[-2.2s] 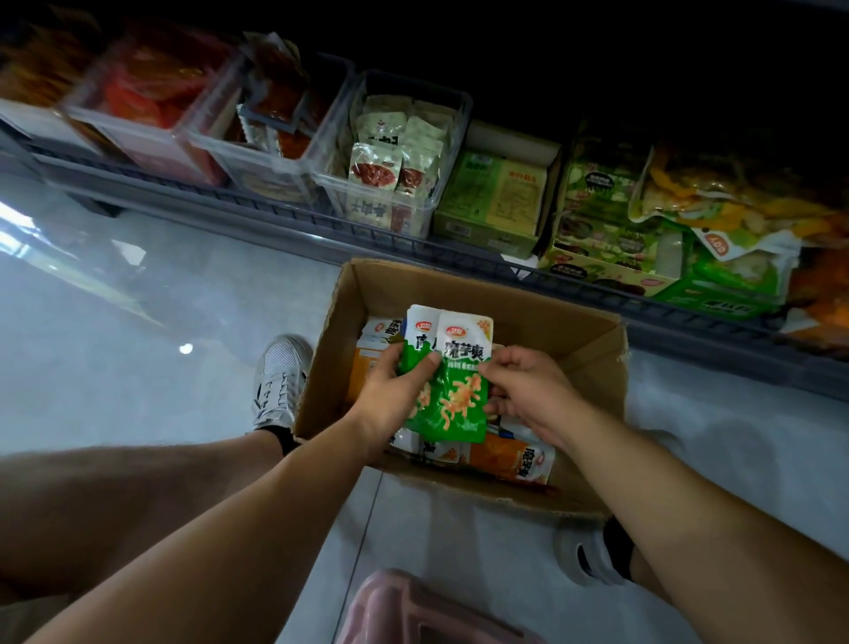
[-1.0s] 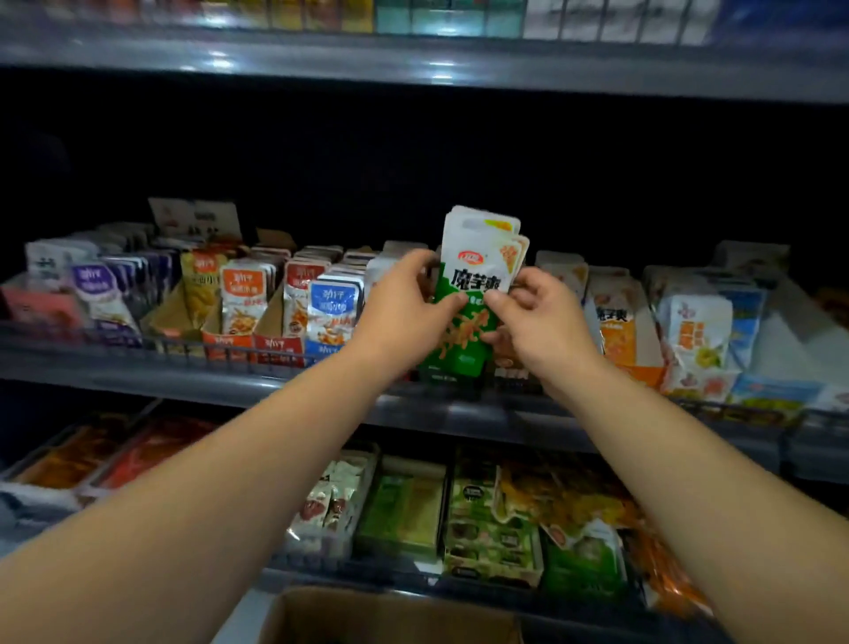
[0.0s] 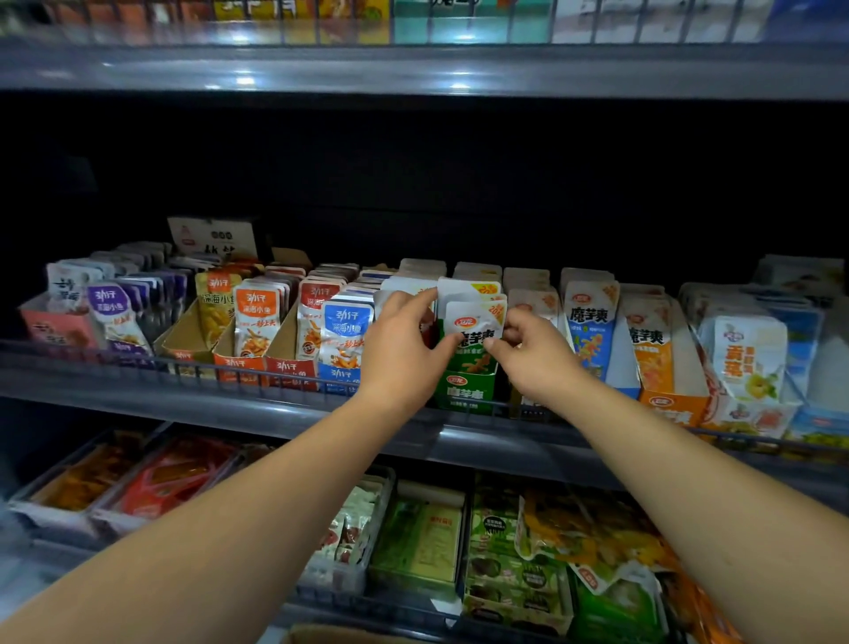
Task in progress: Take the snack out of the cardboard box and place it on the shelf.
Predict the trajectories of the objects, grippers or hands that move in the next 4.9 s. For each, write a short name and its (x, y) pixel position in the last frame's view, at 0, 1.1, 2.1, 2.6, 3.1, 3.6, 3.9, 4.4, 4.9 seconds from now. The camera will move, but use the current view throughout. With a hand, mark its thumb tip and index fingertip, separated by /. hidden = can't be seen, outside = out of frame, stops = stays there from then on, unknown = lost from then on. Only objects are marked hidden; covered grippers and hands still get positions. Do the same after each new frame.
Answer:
left hand: (460, 330)/(438, 284) (435, 353)/(428, 363) (443, 348)/(420, 352) (432, 353)/(416, 359) (359, 597)/(350, 600) outside outside outside outside
right hand: (484, 338)/(477, 329) (464, 351)/(481, 306) (484, 320)/(484, 293) (488, 344)/(492, 321) (435, 643)/(432, 621) outside outside outside outside

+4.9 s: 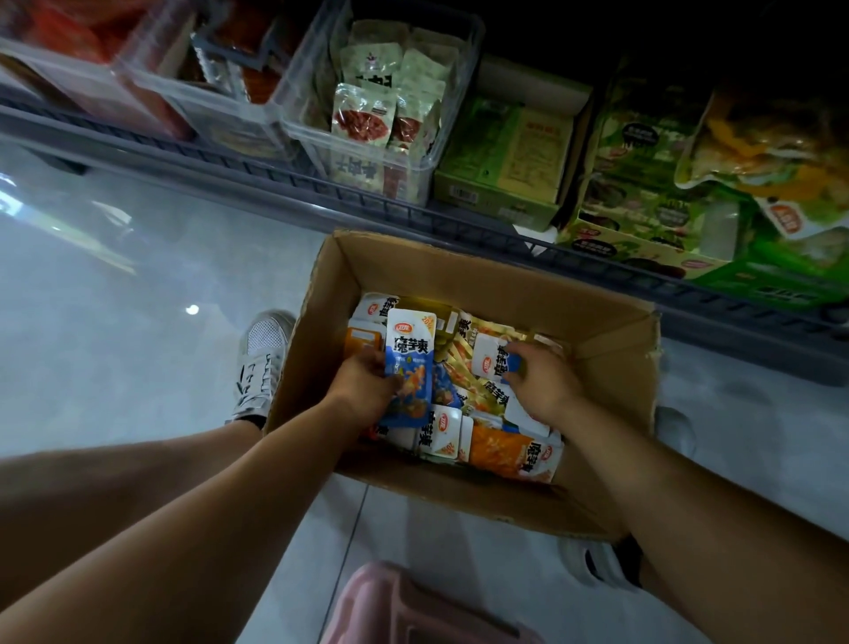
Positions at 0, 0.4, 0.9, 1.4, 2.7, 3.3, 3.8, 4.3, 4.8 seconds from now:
blue snack packets: (409, 368) (405, 362) (408, 361) (406, 359) (377, 358) (386, 356) (433, 348) (374, 315) (345, 302)
blue snack packet: (446, 386) (446, 386) (446, 386) (446, 386) (421, 385) (452, 367) (452, 378) hidden hidden
left hand: (401, 377)/(399, 360) (400, 373)/(401, 356) (399, 370)/(402, 353) (403, 371)/(401, 352) (380, 367)/(363, 346) (387, 367)/(373, 344) (438, 371)/(425, 343) (366, 341)/(350, 312) (344, 328)/(322, 305)
right hand: (505, 372)/(508, 344) (491, 385)/(504, 336) (496, 367)/(506, 354) (495, 373)/(505, 355) (425, 388)/(443, 380) (466, 363)/(476, 365) (468, 364)/(476, 356) (517, 377)/(509, 374) (485, 428)/(480, 426)

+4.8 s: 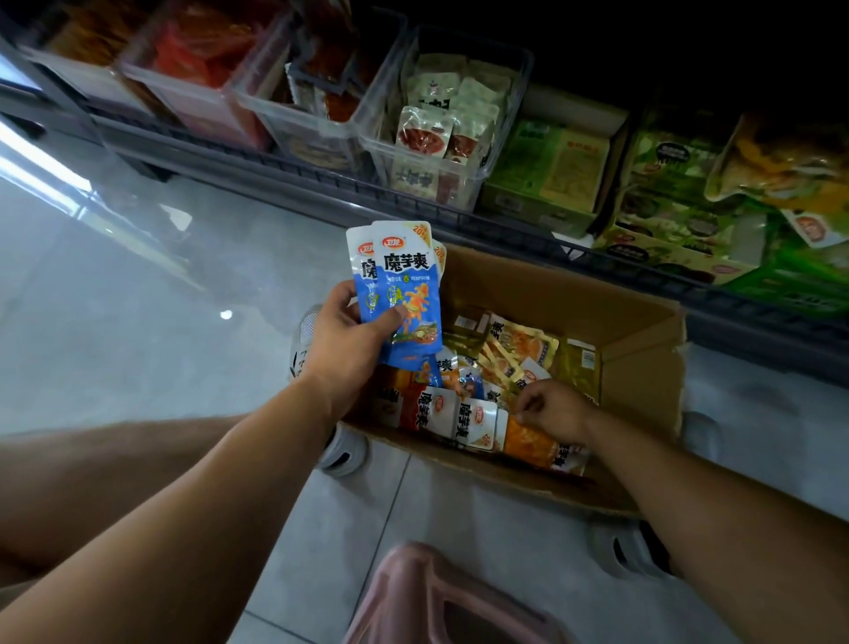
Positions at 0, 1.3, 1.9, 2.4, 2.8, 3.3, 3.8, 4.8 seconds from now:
blue snack packets: (401, 293) (407, 302) (410, 308) (412, 305) (407, 304) (401, 301) stops
olive-yellow snack packet: hidden (546, 334) (542, 436) (539, 447) stops
blue snack packet: hidden hidden hidden (510, 394) (477, 300) hidden hidden hidden
blue snack packet: hidden hidden hidden hidden hidden hidden (464, 378) (503, 364)
left hand: (404, 312)/(385, 293) (411, 316)/(392, 297) (411, 323)/(393, 302) (412, 322)/(394, 301) (412, 320)/(401, 302) (409, 313)/(387, 294) stops
right hand: (518, 420)/(514, 417) (542, 297)/(546, 289) (527, 409)/(528, 391) (527, 400)/(523, 405) (489, 292)/(491, 295) (494, 355)/(488, 352) (481, 391)/(485, 386) (534, 334)/(528, 341)

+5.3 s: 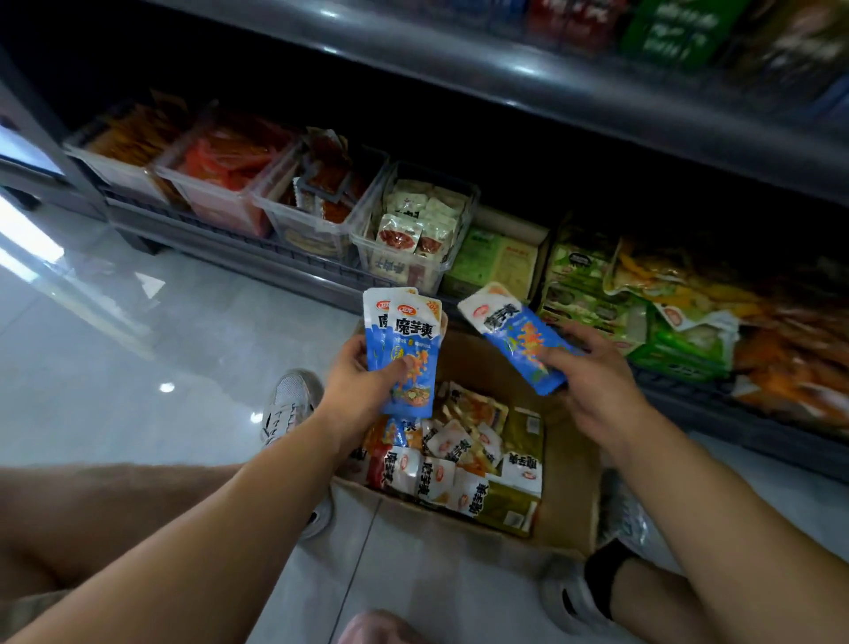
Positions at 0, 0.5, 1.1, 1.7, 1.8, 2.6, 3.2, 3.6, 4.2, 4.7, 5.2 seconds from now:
blue snack packets: (403, 352) (551, 332) outside outside outside outside outside outside outside outside outside
blue snack packet: (519, 337) (561, 340) hidden hidden hidden hidden hidden hidden hidden hidden hidden
left hand: (414, 364)/(395, 346) (524, 335)/(512, 314) outside outside outside outside outside outside outside outside (646, 120)/(630, 84)
right hand: (533, 350)/(548, 325) (561, 339)/(570, 335) outside outside outside outside outside outside outside outside (692, 277)/(691, 248)

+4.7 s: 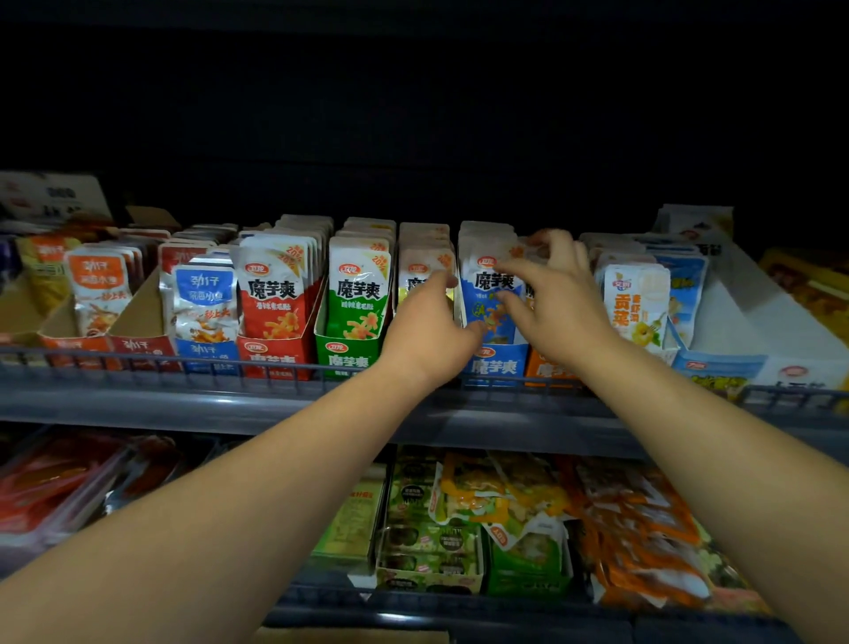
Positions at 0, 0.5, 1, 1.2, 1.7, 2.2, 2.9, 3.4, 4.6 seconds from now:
blue snack packets: (494, 291) (479, 304) hidden hidden hidden hidden hidden hidden hidden
left hand: (483, 318)/(454, 275) (302, 457)/(295, 427) outside outside outside outside outside outside outside
right hand: (501, 292)/(501, 260) (402, 558)/(401, 526) outside outside outside outside outside outside outside

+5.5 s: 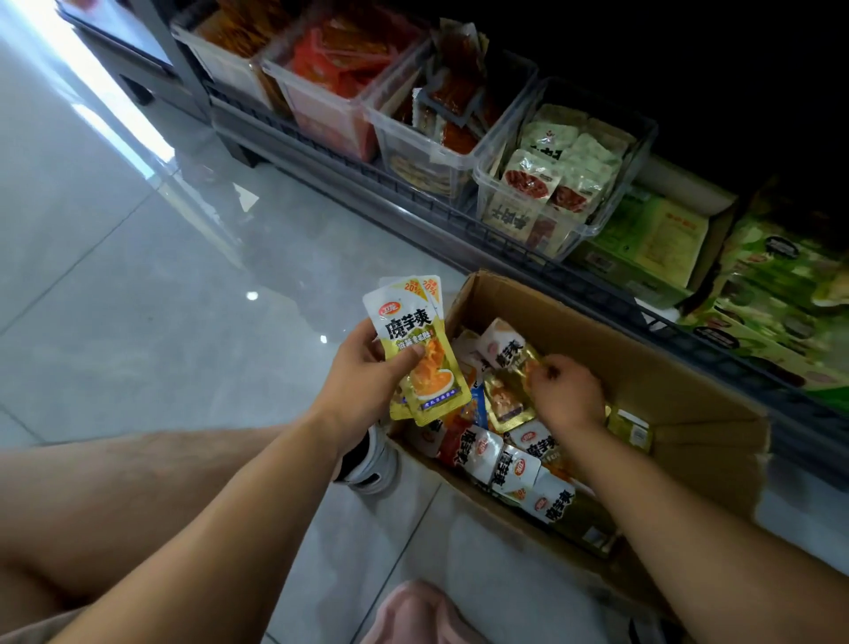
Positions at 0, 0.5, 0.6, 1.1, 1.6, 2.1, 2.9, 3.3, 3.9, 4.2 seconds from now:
yellow snack packets: (415, 349) (430, 357) (434, 354) (426, 342) (429, 344) (441, 352) (423, 337) stops
yellow snack packet: (515, 360) (454, 349) (448, 351) hidden hidden hidden hidden hidden hidden hidden
yellow snack packet: hidden hidden hidden (493, 379) (513, 366) (456, 353) hidden hidden hidden hidden
left hand: (419, 350)/(409, 324) (431, 353)/(427, 335) (433, 348)/(427, 332) (430, 344)/(412, 318) (431, 343)/(415, 320) (436, 354)/(423, 331) (420, 339)/(406, 314) stops
right hand: (537, 363)/(531, 371) (457, 358)/(457, 355) (450, 362)/(453, 357) (497, 402)/(502, 380) (523, 377)/(521, 369) (462, 359)/(463, 351) (500, 382)/(515, 363) (521, 387)/(523, 387) (509, 387)/(517, 387) (543, 360)/(544, 354)

